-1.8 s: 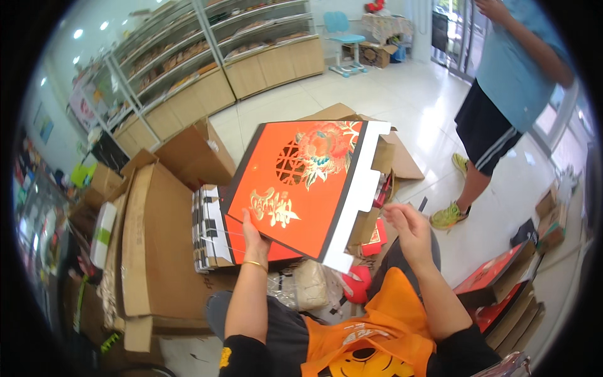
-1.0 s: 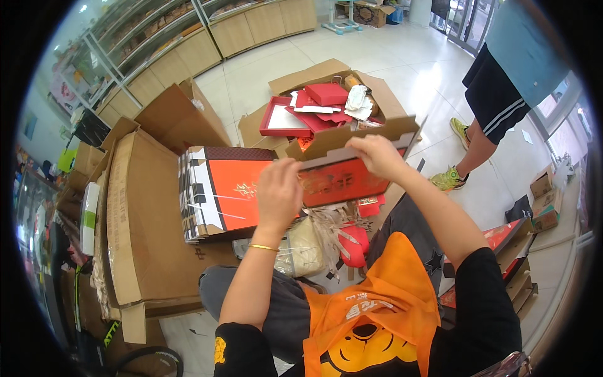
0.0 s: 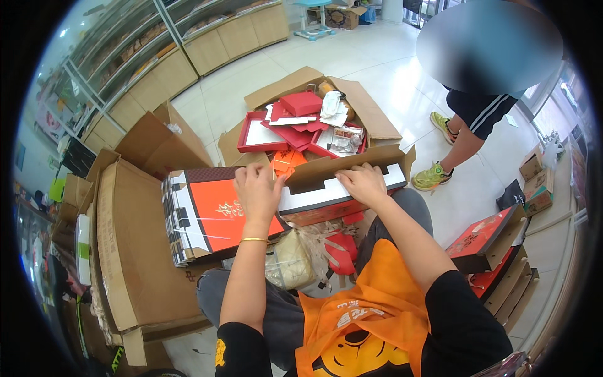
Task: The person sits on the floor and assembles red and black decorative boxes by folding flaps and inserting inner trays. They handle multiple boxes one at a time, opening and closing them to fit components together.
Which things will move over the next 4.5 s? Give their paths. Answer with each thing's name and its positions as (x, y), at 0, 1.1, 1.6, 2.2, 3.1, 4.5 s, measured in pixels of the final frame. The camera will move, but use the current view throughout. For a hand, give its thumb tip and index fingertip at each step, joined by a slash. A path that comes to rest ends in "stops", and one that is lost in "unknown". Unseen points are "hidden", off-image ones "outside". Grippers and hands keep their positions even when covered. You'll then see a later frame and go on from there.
red and black decorative gift box: (339, 188) (327, 184) (336, 182) (328, 182) (343, 191) (342, 189)
left hand: (282, 179)/(266, 168) (279, 184)/(260, 185) (292, 191)/(285, 183) (284, 193)/(276, 177) (304, 206)/(290, 183) (243, 170)/(274, 163)
right hand: (340, 176)/(341, 174) (373, 158)/(394, 128) (380, 160)/(387, 143) (376, 155)/(371, 142) (384, 173)/(379, 150) (379, 193)/(363, 156)

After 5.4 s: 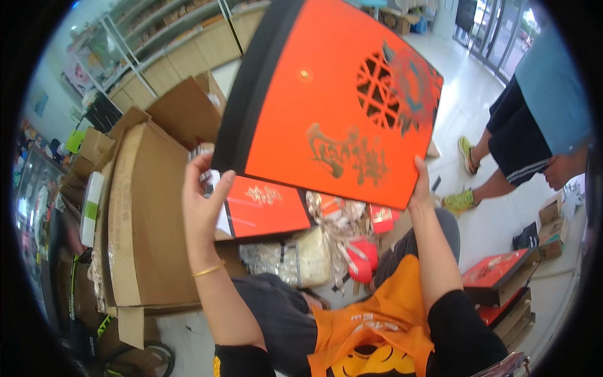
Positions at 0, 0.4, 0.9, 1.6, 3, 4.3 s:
red and black decorative gift box: (332, 108) (258, 135) (242, 139) (245, 147) (319, 184) (323, 189)
beige ribbon handle: hidden hidden (332, 188) (332, 180) (318, 218) (316, 218)
second beige ribbon handle: hidden hidden hidden hidden (313, 207) (289, 204)
left hand: (231, 173)/(216, 156) (217, 174)/(217, 171) (210, 171)/(206, 174) (229, 170)/(229, 171) (310, 205)/(309, 208) (301, 197)/(296, 211)
right hand: (416, 158)/(399, 150) (362, 156)/(358, 156) (337, 202)/(340, 195) (335, 165)/(338, 175) (321, 198)/(316, 214) (323, 186)/(322, 199)

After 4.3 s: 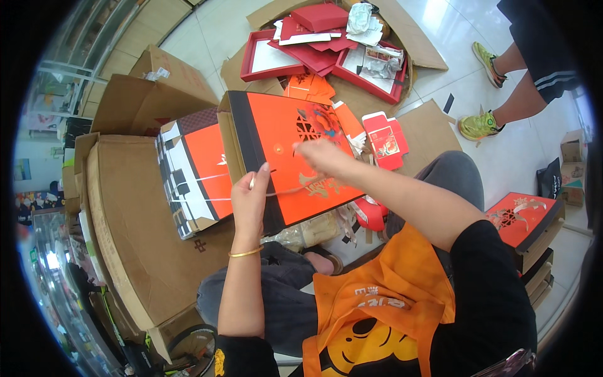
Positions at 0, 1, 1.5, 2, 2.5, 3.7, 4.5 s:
beige ribbon handle: (292, 188) (289, 199) (291, 199) (292, 199) (293, 202) (311, 190) (295, 196)
second beige ribbon handle: (253, 183) (267, 186) (271, 185) (273, 185) (274, 188) hidden hidden
left hand: (266, 169)/(263, 189) (276, 179)/(275, 186) (279, 178)/(274, 190) (281, 177)/(275, 189) (282, 179)/(279, 190) (278, 194)/(287, 191) (266, 175)/(274, 175)
right hand: (292, 144)/(296, 159) (295, 191)/(298, 192) (293, 190)/(296, 194) (298, 185)/(300, 187) (292, 191)/(299, 191) (287, 185)/(290, 186) (295, 182)/(299, 190)

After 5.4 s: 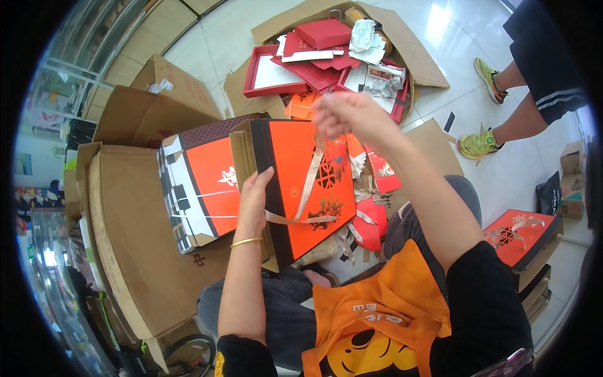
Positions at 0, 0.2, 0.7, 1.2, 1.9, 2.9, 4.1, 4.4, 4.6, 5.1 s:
red and black decorative gift box: (297, 188) (297, 189) (298, 198) (298, 196) (303, 201) (307, 198) (322, 169) (322, 164) (328, 159) (319, 140)
beige ribbon handle: (303, 203) (313, 212) (309, 229) (310, 227) (299, 229) (318, 223) (300, 138) hidden hidden hidden
second beige ribbon handle: hidden hidden hidden hidden hidden hidden (288, 277) (294, 264) hidden hidden
left hand: (269, 170)/(277, 167) (276, 169)/(284, 168) (275, 179)/(281, 176) (280, 178)/(286, 177) (274, 183)/(284, 178) (274, 181)/(269, 187) (257, 314)/(267, 311) (295, 269)/(302, 275) (322, 243)/(322, 239) (289, 175)/(296, 180)
right hand: (324, 103)/(314, 112) (305, 152)/(308, 158) (301, 175)/(304, 181) (302, 176)/(302, 180) (295, 186)/(302, 188) (315, 161)/(321, 171) (321, 149)/(328, 145) (317, 140)/(320, 131) (325, 140)/(326, 131) (300, 200)/(300, 180)

